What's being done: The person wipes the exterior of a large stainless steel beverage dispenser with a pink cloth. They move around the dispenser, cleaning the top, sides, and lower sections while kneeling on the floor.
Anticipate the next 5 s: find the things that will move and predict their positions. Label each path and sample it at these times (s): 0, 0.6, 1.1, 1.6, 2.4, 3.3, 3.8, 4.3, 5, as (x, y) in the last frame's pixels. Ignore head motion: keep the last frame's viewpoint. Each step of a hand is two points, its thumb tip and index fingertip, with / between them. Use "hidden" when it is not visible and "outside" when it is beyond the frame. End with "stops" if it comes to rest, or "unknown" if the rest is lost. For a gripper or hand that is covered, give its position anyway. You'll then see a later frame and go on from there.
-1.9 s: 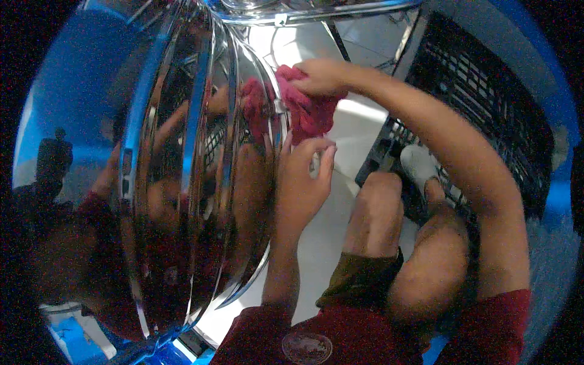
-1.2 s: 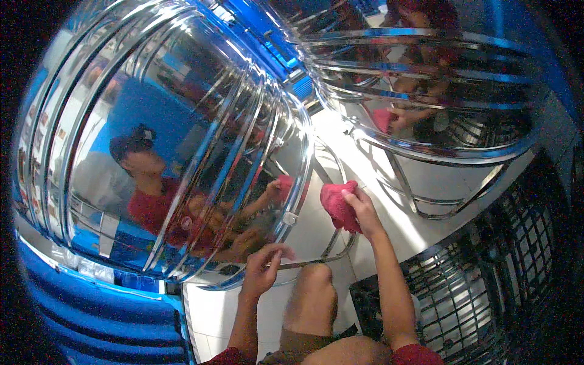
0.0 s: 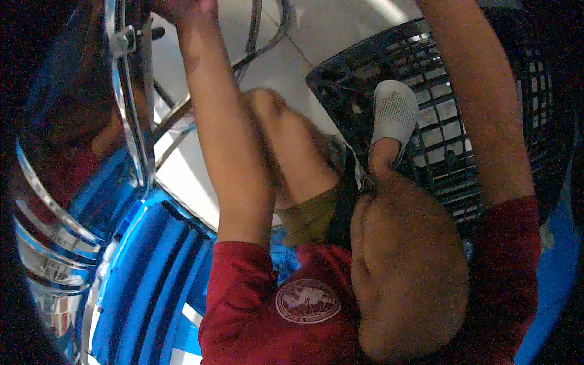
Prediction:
pink cloth: hidden hidden hidden outside outside (257, 7) outside outside outside
left hand: outside outside outside outside outside (239, 7)/(236, 5) outside outside outside

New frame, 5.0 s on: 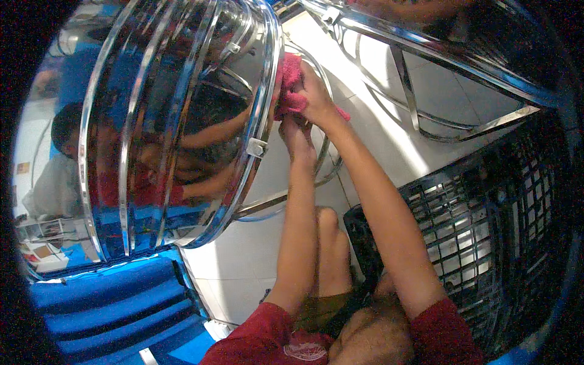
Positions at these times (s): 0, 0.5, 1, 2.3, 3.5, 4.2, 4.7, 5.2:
pink cloth: (292, 87) (290, 85) (284, 84) (396, 64) (404, 60) (438, 78) (527, 112) (553, 102)
left hand: (287, 105)/(291, 97) (293, 104)/(281, 96) (297, 105)/(284, 97) (387, 56)/(392, 51) (413, 72)/(382, 42) (430, 98)/(422, 89) (517, 130)/(514, 129) (559, 128)/(556, 126)
right hand: (286, 86)/(291, 60) (283, 67)/(284, 79) (287, 57)/(280, 60) (403, 69)/(409, 52) (438, 81)/(443, 67) (450, 99)/(457, 97) (533, 128)/(538, 120) (559, 119)/(562, 108)

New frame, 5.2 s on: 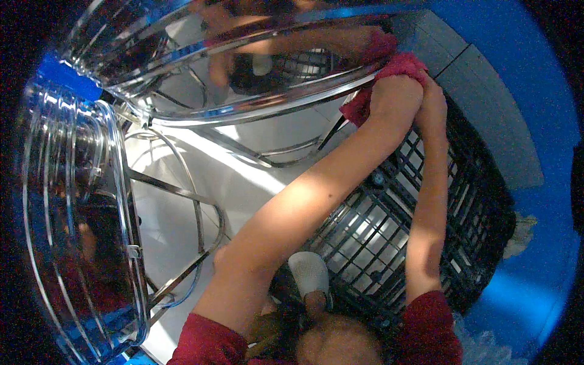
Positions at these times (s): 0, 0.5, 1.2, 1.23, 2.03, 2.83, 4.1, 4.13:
pink cloth: (394, 73) (412, 51) (372, 92) (374, 91) (373, 133) (332, 129) (325, 147) (319, 145)
left hand: (406, 95)/(403, 95) (422, 74)/(418, 73) (358, 129)/(356, 129) (360, 129)/(358, 128) (339, 171)/(339, 159) (318, 163)/(319, 157) (305, 186)/(300, 174) (301, 188)/(295, 177)
right hand: (408, 85)/(411, 70) (414, 63)/(412, 47) (369, 104)/(386, 83) (373, 99)/(391, 78) (397, 149)/(407, 129) (339, 122)/(345, 118) (325, 157)/(326, 142) (318, 156)/(319, 143)

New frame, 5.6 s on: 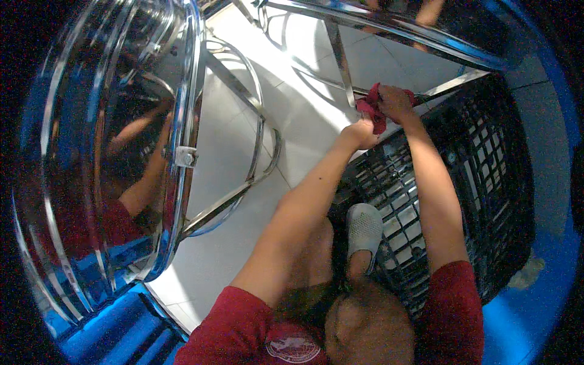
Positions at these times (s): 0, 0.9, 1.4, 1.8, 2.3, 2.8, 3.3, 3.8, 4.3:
pink cloth: (376, 107) (337, 104) (425, 144) (448, 108) (428, 108) (443, 120) (416, 103) (425, 88) (419, 83)
left hand: (380, 135)/(368, 128) (343, 114)/(337, 96) (422, 152)/(422, 152) (444, 153)/(450, 147) (409, 144)/(410, 135) (436, 139)/(439, 131) (422, 105)/(427, 86) (448, 86)/(443, 76) (449, 108)/(441, 79)
right hand: (381, 101)/(381, 93) (351, 116)/(352, 110) (427, 157)/(430, 144) (441, 110)/(443, 99) (440, 103)/(439, 92) (447, 110)/(447, 102) (417, 86)/(418, 85) (433, 72)/(436, 72) (430, 87)/(437, 81)

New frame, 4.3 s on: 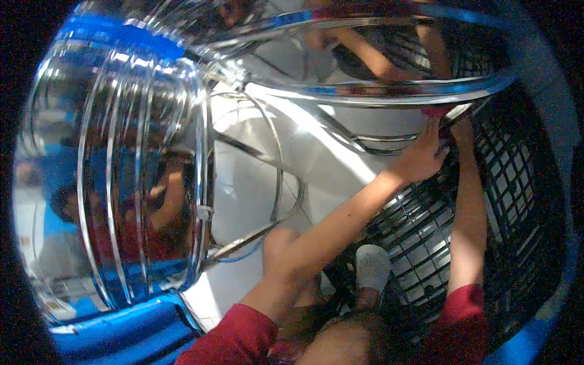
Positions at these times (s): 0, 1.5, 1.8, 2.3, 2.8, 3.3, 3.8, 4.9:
pink cloth: (438, 111) (315, 182) (295, 123) (316, 127) (318, 115) (294, 103) (285, 98) (280, 93)
left hand: (446, 147)/(438, 115) (302, 180)/(297, 162) (300, 143)/(290, 127) (317, 156)/(316, 133) (300, 122)/(296, 112) (311, 155)/(300, 142) (307, 152)/(297, 138) (292, 149)/(290, 139)
right hand: (449, 114)/(457, 106) (338, 166)/(326, 156) (312, 120)/(305, 100) (325, 159)/(327, 147) (310, 135)/(319, 120) (291, 95)/(297, 89) (279, 90)/(294, 91) (288, 102)/(278, 85)

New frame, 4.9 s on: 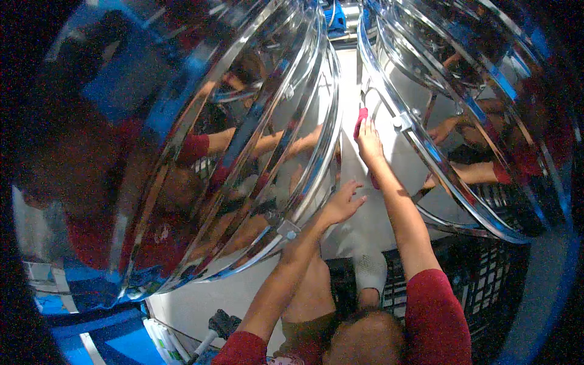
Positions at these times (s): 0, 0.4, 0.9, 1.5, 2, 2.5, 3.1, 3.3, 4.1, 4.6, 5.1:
pink cloth: (362, 128) (365, 128) (377, 167) (376, 198) (394, 146) (358, 72) (370, 103) (367, 78) (338, 50) (352, 93) (337, 182)
left hand: (366, 199)/(362, 185) (366, 202)/(362, 188) (368, 189)/(354, 174) (373, 187)/(372, 186) (374, 190)/(381, 168) (357, 186)/(360, 163) (365, 191)/(363, 164) (369, 195)/(365, 166) (366, 199)/(361, 168) (370, 197)/(365, 166) (353, 212)/(349, 195)
right hand: (364, 141)/(365, 120) (364, 123)/(367, 106) (386, 182)/(382, 164) (384, 205)/(380, 194) (382, 149)/(382, 140) (363, 83)/(364, 76) (370, 87)/(370, 82) (364, 78)/(366, 73) (339, 48)/(334, 45) (355, 89)/(354, 77) (323, 214)/(326, 178)

